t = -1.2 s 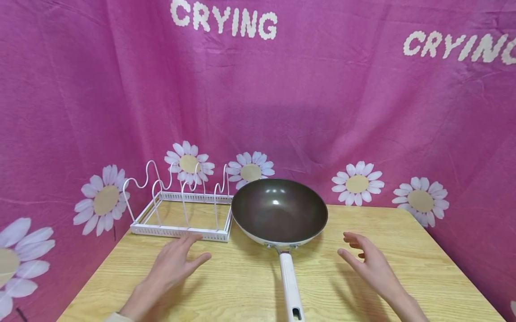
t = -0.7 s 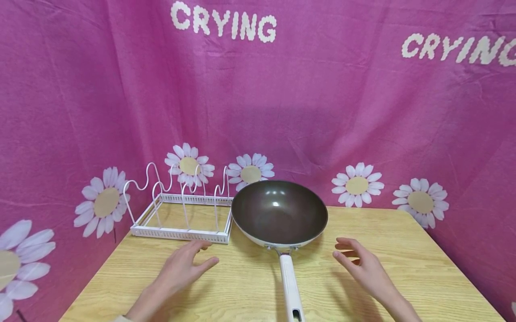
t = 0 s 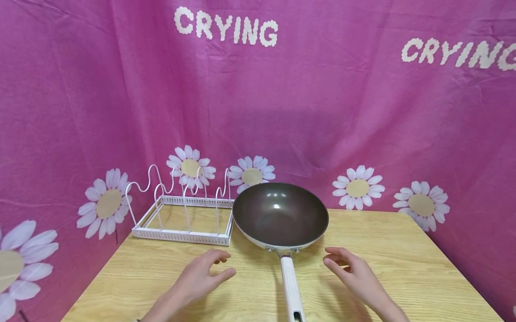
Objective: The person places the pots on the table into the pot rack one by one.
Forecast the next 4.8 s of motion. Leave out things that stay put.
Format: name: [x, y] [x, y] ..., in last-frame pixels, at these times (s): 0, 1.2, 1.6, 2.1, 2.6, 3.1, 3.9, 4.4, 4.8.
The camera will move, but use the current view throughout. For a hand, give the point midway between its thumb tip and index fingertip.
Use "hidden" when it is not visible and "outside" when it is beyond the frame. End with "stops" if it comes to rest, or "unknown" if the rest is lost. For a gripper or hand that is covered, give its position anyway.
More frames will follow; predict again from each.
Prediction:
left hand: [237, 258] [261, 270] [265, 272] [271, 278] [276, 280] [287, 288] [294, 289] [296, 294] [301, 296]
right hand: [324, 250] [306, 257] [303, 257] [301, 257] [296, 257] [295, 259] stops

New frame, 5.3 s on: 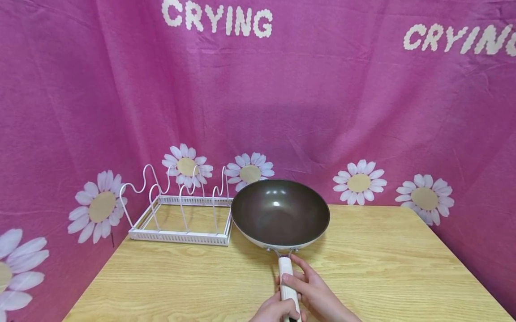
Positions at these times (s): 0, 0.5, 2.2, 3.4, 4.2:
white wok with dark interior: [281, 216] [280, 216] [275, 179] [280, 141] [279, 134]
left hand: [301, 298] [301, 301] [293, 284] [289, 276] [287, 274]
right hand: [290, 260] [290, 260] [284, 243] [281, 229] [279, 224]

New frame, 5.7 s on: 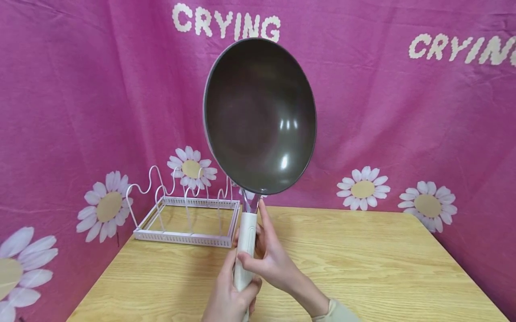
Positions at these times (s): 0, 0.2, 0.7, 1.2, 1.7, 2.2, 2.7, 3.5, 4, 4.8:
white wok with dark interior: [259, 122] [262, 118] [270, 125] [260, 125] [233, 119] [218, 121] [215, 130] [211, 146] [213, 155] [215, 170]
left hand: [260, 260] [254, 255] [240, 258] [230, 259] [220, 257] [212, 257] [208, 259] [204, 268] [205, 273] [206, 280]
right hand: [254, 222] [250, 220] [244, 218] [232, 219] [213, 224] [204, 225] [201, 231] [197, 239] [199, 244] [201, 251]

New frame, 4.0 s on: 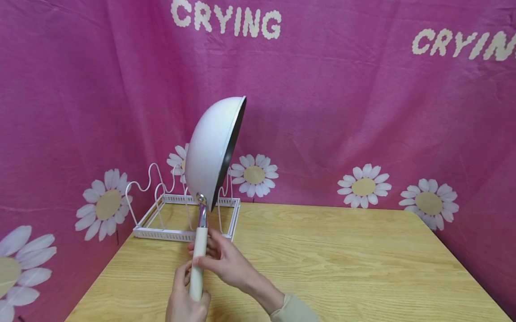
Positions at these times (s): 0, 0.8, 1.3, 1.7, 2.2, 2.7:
white wok with dark interior: [213, 153] [215, 168] [216, 177] [217, 181] [210, 184] hidden
left hand: [205, 271] [206, 279] [208, 282] stops
right hand: [199, 243] [201, 250] [204, 252] stops

